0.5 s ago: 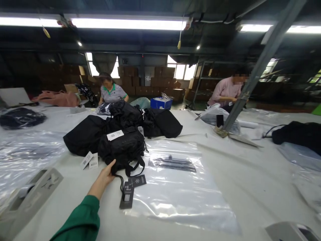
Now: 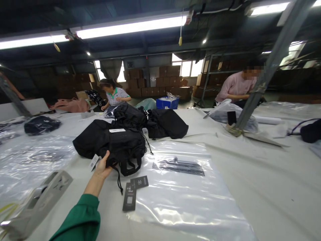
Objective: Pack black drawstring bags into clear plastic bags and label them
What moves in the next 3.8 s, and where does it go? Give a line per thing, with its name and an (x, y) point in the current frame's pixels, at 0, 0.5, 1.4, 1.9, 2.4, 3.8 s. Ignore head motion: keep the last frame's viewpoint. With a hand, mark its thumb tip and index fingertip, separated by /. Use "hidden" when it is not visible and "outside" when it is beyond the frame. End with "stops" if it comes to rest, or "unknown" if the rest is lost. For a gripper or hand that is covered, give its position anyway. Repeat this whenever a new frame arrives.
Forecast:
left hand: (111, 152)/(115, 150) outside/(21, 236) outside unknown

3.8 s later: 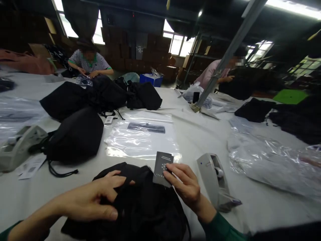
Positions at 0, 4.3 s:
black drawstring bag with tags: (133, 204) (136, 185)
left hand: (115, 214)/(116, 214) (118, 157)/(121, 162)
right hand: (174, 176)/(165, 173) (168, 196)/(164, 173)

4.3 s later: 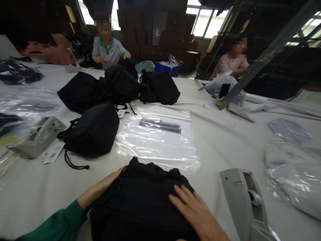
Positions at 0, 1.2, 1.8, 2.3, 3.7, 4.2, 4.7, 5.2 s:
black drawstring bag with tags: (143, 204) (73, 210) (96, 215) (112, 218) (131, 190) (155, 180) stops
left hand: (126, 164)/(129, 167) (145, 181)/(152, 153) unknown

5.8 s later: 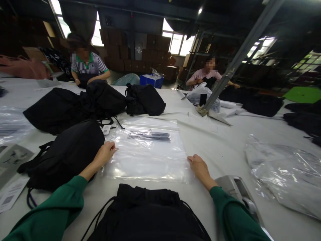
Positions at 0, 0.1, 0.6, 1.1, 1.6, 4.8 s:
clear plastic bag: (149, 154) (149, 155) (148, 152) (150, 166) (151, 173) hidden
left hand: (119, 147)/(115, 149) (118, 145)/(114, 147) (120, 153)/(112, 155) (117, 191)/(115, 193) (116, 198)/(114, 201) unknown
right hand: (189, 159)/(189, 163) (189, 160)/(190, 163) (190, 155)/(196, 163) (186, 203)/(191, 211) (194, 206)/(198, 218) unknown

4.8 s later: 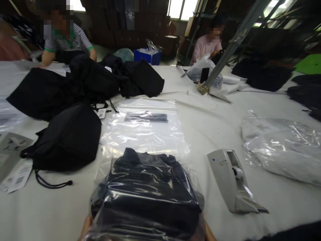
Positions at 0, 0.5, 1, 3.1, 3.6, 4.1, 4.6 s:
black drawstring bag with tags: hidden (143, 155) (141, 165) stops
clear plastic bag: hidden (144, 184) (139, 199) (137, 229) (142, 197) (142, 189) (140, 179)

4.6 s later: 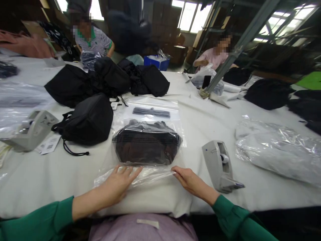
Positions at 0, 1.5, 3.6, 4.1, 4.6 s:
clear plastic bag: (145, 154) (150, 140) hidden hidden (147, 147)
strip of clear tape: hidden hidden (247, 191) (248, 205) (247, 212)
left hand: (125, 192)/(140, 168) (122, 133)/(123, 137) unknown
right hand: (175, 173)/(171, 175) (191, 137)/(190, 141) (255, 191)/(247, 192) (259, 212)/(256, 210) (250, 213)/(246, 221)

